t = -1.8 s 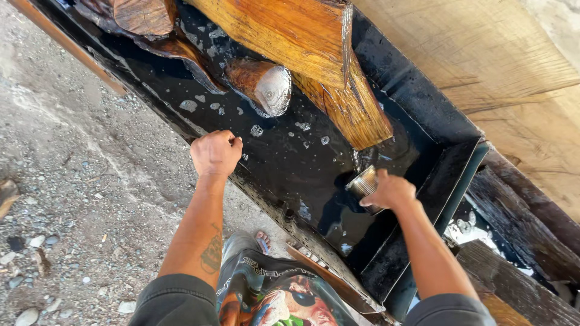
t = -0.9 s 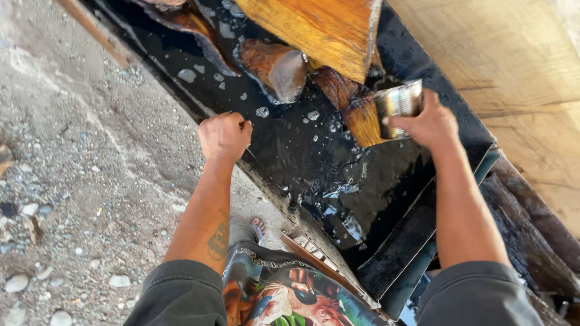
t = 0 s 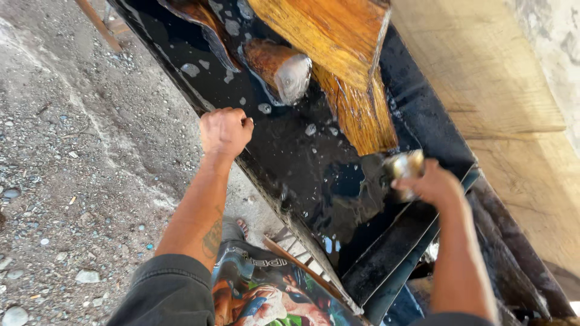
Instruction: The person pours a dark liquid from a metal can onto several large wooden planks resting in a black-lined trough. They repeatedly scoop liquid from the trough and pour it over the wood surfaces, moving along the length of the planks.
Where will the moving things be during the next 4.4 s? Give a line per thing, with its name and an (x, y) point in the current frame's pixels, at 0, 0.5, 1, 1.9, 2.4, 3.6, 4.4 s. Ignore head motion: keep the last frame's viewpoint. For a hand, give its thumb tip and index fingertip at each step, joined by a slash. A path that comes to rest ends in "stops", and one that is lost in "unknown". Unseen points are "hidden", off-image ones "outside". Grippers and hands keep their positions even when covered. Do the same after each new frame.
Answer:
ribbed metal can: (405, 172) (344, 188) (328, 153) outside outside outside (291, 138)
left hand: (255, 111)/(243, 114) (255, 115)/(246, 120) (253, 106)/(245, 111) (176, 8)/(165, 9) outside outside outside
right hand: (388, 185)/(425, 161) (331, 204)/(365, 171) (310, 170)/(347, 143) outside outside outside (271, 152)/(315, 137)

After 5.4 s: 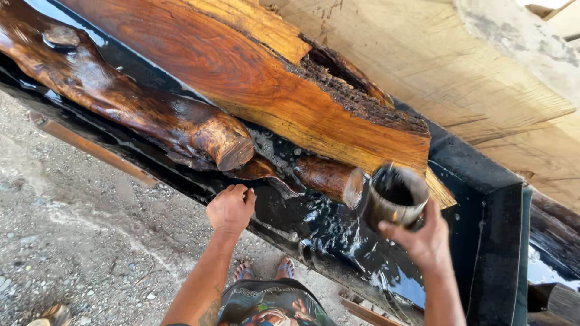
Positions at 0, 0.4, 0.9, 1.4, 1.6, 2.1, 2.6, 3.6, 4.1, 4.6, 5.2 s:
ribbed metal can: (396, 198) (423, 99) (407, 72) (386, 65) (371, 54) (344, 15) (344, 104) (343, 228) (338, 234) (280, 174) (270, 163)
left hand: (251, 187)/(245, 192) (250, 185)/(244, 191) (249, 184)/(243, 191) (247, 186)/(243, 190) (246, 186)/(242, 191) (247, 185)/(242, 190) (247, 185)/(243, 189) (249, 187)/(243, 192) (252, 189)/(244, 193) (259, 217)/(249, 210) (254, 215)/(250, 220)
right hand: (384, 226)/(414, 189) (409, 123)/(456, 80) (393, 90)/(431, 50) (373, 84)/(404, 41) (360, 74)/(384, 35) (333, 40)/outside unknown

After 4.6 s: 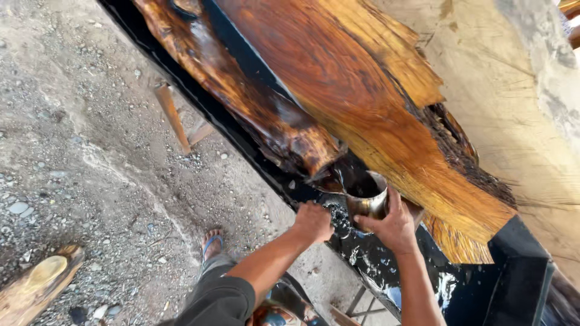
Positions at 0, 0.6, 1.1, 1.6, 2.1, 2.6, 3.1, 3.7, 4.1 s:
ribbed metal can: (366, 198) (363, 187) (398, 234) (426, 258) (391, 269) (373, 252) (421, 216) (449, 111) (464, 97)
left hand: (333, 230)/(322, 220) (331, 228)/(324, 231) (333, 228)/(328, 227) (337, 230)/(326, 228) (334, 228)/(325, 224) (334, 226)/(325, 222) (273, 152)/(271, 148) (232, 99)/(220, 100) (229, 98)/(220, 100)
right hand: (357, 219)/(389, 184) (352, 209)/(387, 169) (383, 244)/(422, 222) (410, 265)/(452, 256) (383, 287)/(406, 260) (365, 270)/(389, 238) (399, 227)/(442, 214) (425, 122)/(489, 103) (437, 107)/(505, 87)

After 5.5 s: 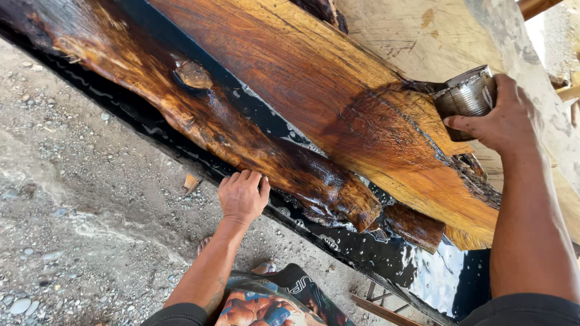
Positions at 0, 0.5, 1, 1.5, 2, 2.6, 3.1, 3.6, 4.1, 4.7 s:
ribbed metal can: (466, 103) (453, 91) (418, 231) (409, 270) (399, 261) (436, 203) (437, 114) (432, 98) (425, 92) (413, 73)
left hand: (266, 175)/(258, 179) (265, 174)/(256, 178) (264, 178)/(254, 182) (263, 177)/(254, 180) (265, 176)/(253, 178) (265, 174)/(255, 178) (265, 178)/(256, 181) (271, 189)/(261, 190) stops
right hand: (447, 125)/(496, 80) (435, 121)/(480, 68) (407, 248)/(440, 221) (412, 288)/(419, 255) (398, 279)/(410, 247) (424, 223)/(459, 194) (421, 133)/(471, 98) (415, 115)/(466, 79) (406, 117)/(457, 68) (396, 103)/(433, 44)

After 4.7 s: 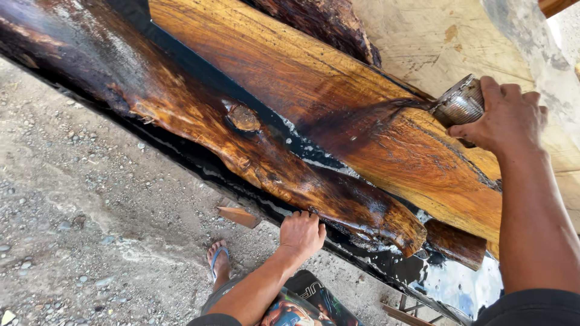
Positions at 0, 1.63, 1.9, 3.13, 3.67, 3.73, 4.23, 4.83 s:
ribbed metal can: (460, 108) (120, 16) outside outside outside outside outside outside
left hand: (325, 223)/(313, 221) (125, 52)/outside outside outside outside outside outside outside
right hand: (445, 136)/(481, 80) (243, 209)/(276, 191) (281, 196)/(302, 196) (293, 201)/(299, 214) (290, 202)/(293, 219) (290, 202)/(293, 219) (288, 203)/(291, 216) (286, 205)/(288, 215)

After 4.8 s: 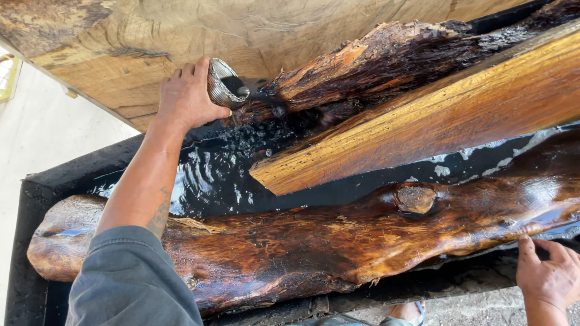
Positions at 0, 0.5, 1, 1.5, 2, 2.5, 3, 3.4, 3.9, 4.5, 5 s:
ribbed metal can: (226, 85) (243, 70) (277, 49) (286, 35) (190, 161) (228, 195) (239, 186) (230, 177) (242, 166) (287, 139) (271, 131)
left hand: (230, 115)/(206, 54) (248, 102)/(228, 32) (284, 84)/outside (296, 72)/outside (207, 181)/(165, 137) (224, 210)/(229, 169) (244, 206)/(230, 161) (230, 203)/(218, 153) (235, 194)/(233, 138) (276, 166)/(287, 104) (267, 163)/(258, 96)

